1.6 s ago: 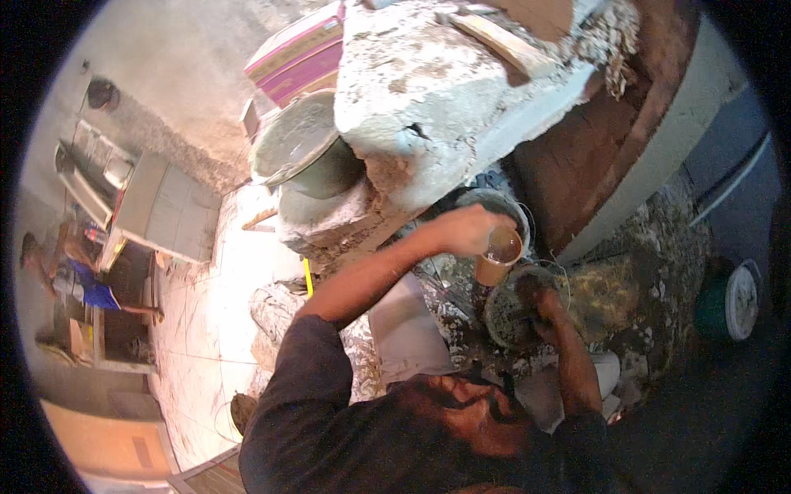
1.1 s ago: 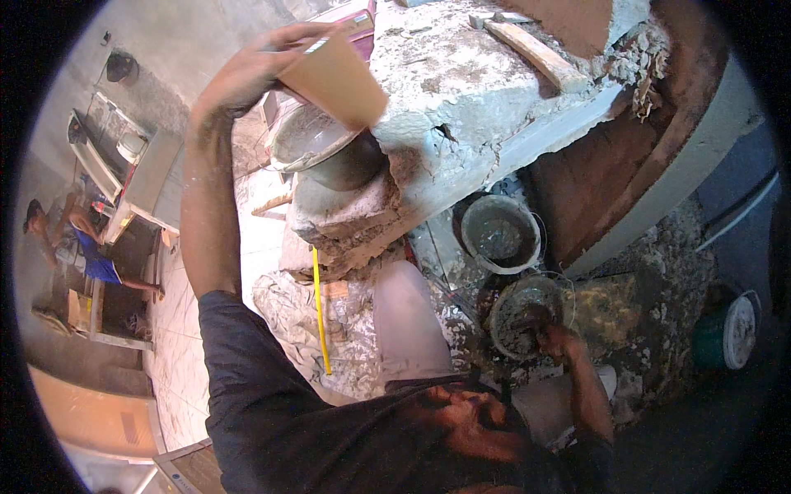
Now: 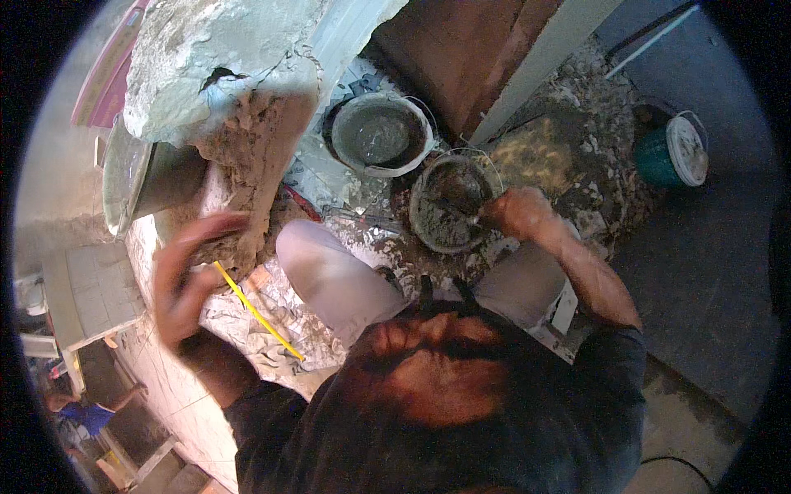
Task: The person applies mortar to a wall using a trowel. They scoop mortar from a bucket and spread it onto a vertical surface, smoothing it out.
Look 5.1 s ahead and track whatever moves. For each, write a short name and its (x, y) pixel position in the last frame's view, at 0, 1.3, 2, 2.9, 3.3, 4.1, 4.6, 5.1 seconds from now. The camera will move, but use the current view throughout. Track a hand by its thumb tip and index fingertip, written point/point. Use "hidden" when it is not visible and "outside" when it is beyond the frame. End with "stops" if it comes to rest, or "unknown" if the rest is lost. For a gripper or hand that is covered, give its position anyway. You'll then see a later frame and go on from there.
wooden-handled trowel: (461, 219) (450, 214) (463, 213) (480, 212) (456, 216) (473, 234) (489, 231) (479, 221)
left hand: (212, 267)/(220, 211) (411, 206)/(414, 197) (413, 208)/(419, 201) (422, 203)/(421, 198) (426, 206)/(421, 198) (500, 179)/(508, 165) (463, 164)/(460, 163) (423, 196)/(421, 195)
right hand: (500, 218)/(499, 215) (485, 231)/(469, 212) (480, 241)/(475, 223) (502, 235)/(499, 221) (481, 246)/(474, 222) (488, 268)/(493, 242) (504, 262)/(506, 240) (503, 243)/(500, 233)

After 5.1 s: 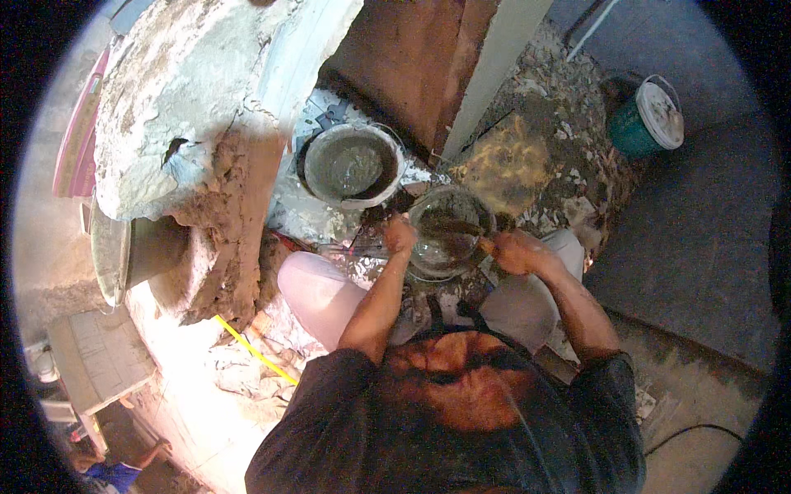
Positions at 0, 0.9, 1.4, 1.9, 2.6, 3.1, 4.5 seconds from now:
wooden-handled trowel: (465, 235) (454, 241) (463, 239) (468, 232) (472, 217) (476, 226) (465, 227)
right hand: (492, 252)/(488, 242) (485, 268)/(478, 253) (487, 268)/(481, 251) (492, 249)/(482, 238) (495, 229)/(489, 219) (503, 244)/(495, 229) (491, 244)/(493, 233)

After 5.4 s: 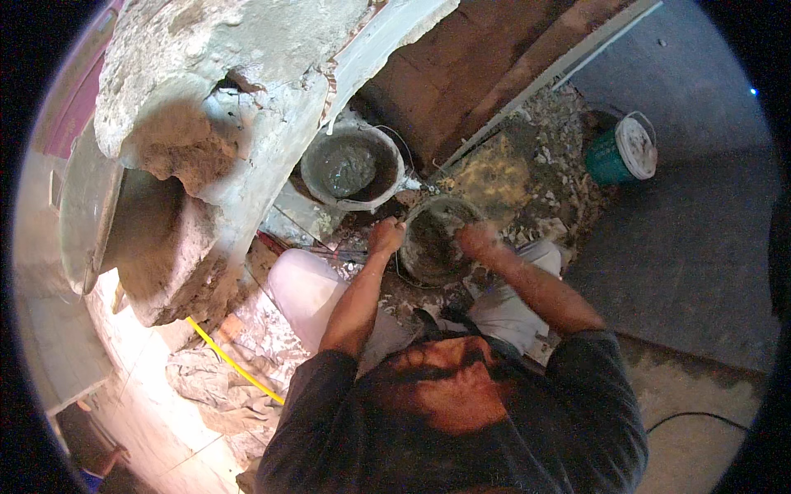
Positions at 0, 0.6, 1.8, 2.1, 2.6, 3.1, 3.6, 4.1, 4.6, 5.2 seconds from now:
wooden-handled trowel: (445, 231) (450, 224) (454, 225) (450, 227) (445, 230) (440, 233) (443, 232) (446, 232) (438, 244) (434, 246)
left hand: (402, 226)/(395, 223) (395, 226)/(388, 225) (392, 218)/(383, 220) (395, 218)/(386, 222) (398, 213)/(389, 215) (398, 218)/(389, 218) (405, 205)/(395, 203) (401, 215)/(393, 208) (396, 222)/(388, 219) (399, 221)/(391, 219)
right hand: (462, 242)/(468, 241) (477, 233)/(482, 228) (469, 240)/(471, 237) (452, 241)/(454, 239) (447, 244)/(449, 240) (461, 240)/(457, 230) (482, 230)/(475, 218) (470, 248)/(461, 237) (470, 256)/(466, 251) (461, 272)/(459, 268)

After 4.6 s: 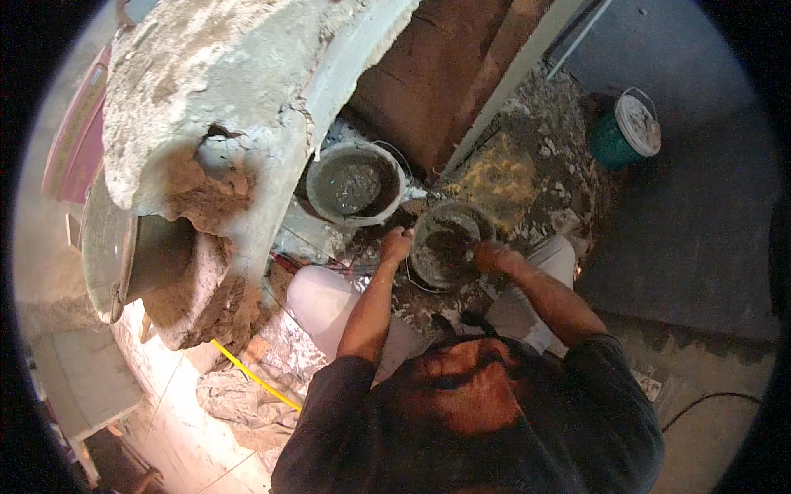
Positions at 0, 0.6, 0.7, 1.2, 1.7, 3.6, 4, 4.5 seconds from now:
wooden-handled trowel: (454, 248) (450, 251) (449, 254) (451, 244) (473, 255) (734, 194) hidden hidden
left hand: (410, 231)/(403, 228) (412, 230)/(405, 228) (410, 231)/(403, 230) (414, 231)/(404, 230) (418, 230)/(414, 240) unknown
right hand: (486, 258)/(482, 253) (478, 275)/(476, 271) (485, 279)/(481, 275) (486, 277)/(483, 272) (489, 258)/(485, 250) (745, 300)/(726, 282) unknown

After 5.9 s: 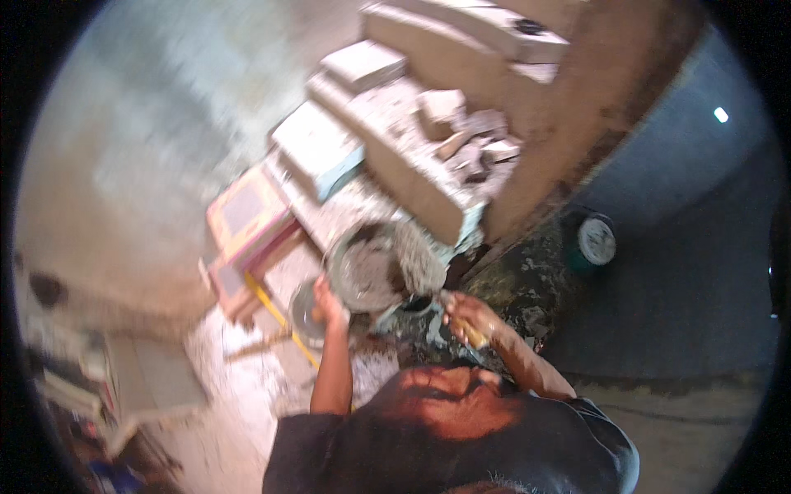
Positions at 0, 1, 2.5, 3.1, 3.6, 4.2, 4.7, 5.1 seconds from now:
wooden-handled trowel: (421, 267) hidden (397, 273) (390, 248) (381, 284) (431, 262) (606, 259) hidden
left hand: (320, 284)/(325, 277) (339, 248)/(335, 244) (368, 302)/(344, 294) (371, 300)/(337, 296) (366, 301)/(334, 296) (367, 302)/(338, 291) (352, 283)/(325, 271) (347, 273)/(320, 265)

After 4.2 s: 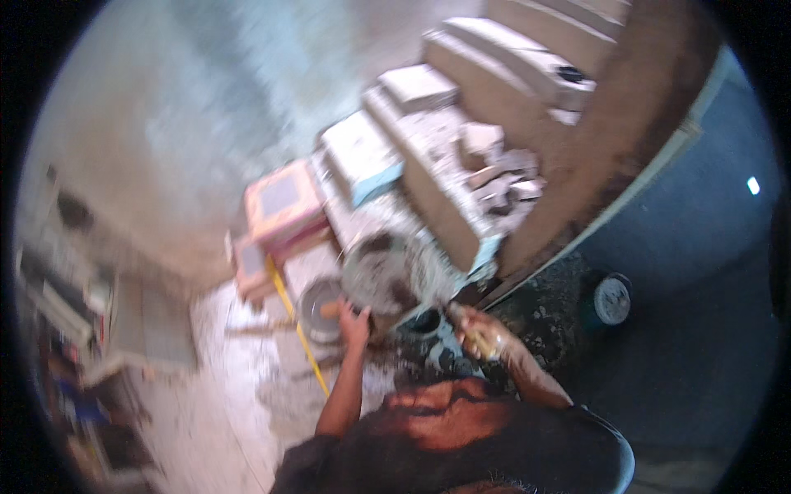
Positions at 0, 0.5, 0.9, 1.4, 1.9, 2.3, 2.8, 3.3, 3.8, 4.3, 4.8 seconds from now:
wooden-handled trowel: (433, 282) (607, 307) hidden hidden (551, 254) (395, 260) (381, 293) (399, 274) (383, 289) (378, 289) (400, 282)
left hand: (368, 310)/(342, 294) (357, 290)/(334, 274) (354, 280)/(331, 267) (347, 281)/(326, 273) (355, 304)/(332, 291) (365, 306)/(338, 296) stops
right hand: (465, 323)/(457, 315) (599, 343)/(589, 343) unknown

